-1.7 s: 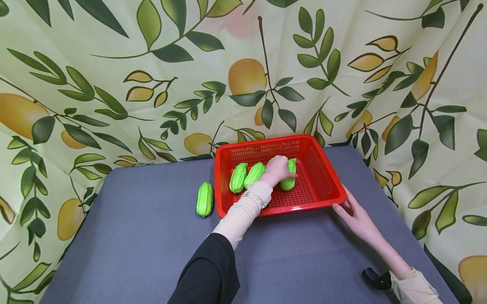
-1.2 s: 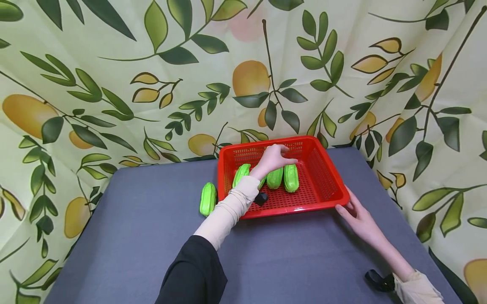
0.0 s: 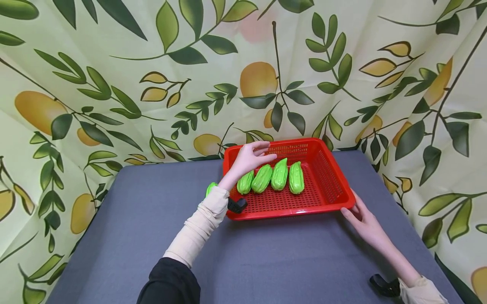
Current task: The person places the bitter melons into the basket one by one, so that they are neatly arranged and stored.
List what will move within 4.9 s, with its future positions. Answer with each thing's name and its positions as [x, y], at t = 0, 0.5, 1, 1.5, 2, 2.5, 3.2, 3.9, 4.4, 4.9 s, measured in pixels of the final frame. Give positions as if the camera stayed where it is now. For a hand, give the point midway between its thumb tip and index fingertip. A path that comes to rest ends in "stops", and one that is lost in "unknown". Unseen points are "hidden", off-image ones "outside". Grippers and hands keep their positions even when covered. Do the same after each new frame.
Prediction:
green bitter melon: [211, 191] [211, 191] [211, 191] [211, 191] [211, 191] [211, 191] [211, 191] [211, 197] [208, 194] [199, 181]
left hand: [276, 150] [260, 148] [234, 151] [216, 158] [204, 169] [201, 186] [210, 199] [213, 202] [209, 198] [200, 185]

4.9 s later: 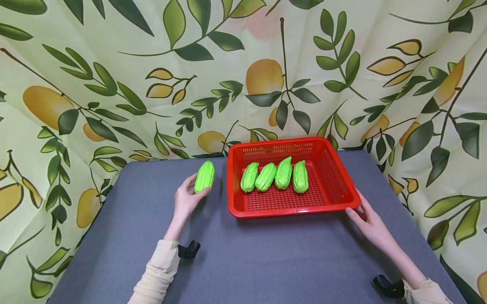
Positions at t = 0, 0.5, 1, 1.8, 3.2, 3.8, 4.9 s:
green bitter melon: [204, 178] [209, 164] [217, 154] [236, 144] [275, 140] [290, 140] [308, 158]
left hand: [204, 182] [209, 169] [217, 159] [236, 148] [277, 142] [294, 141] [312, 158]

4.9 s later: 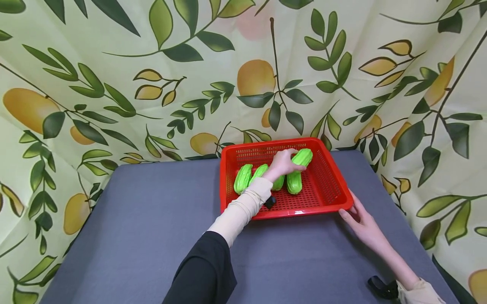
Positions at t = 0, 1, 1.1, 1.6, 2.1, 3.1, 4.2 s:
green bitter melon: [301, 159] [306, 166] [307, 167] [308, 173] [307, 178] stops
left hand: [305, 159] [311, 167] [312, 167] [313, 172] [313, 169] [302, 158] [236, 149]

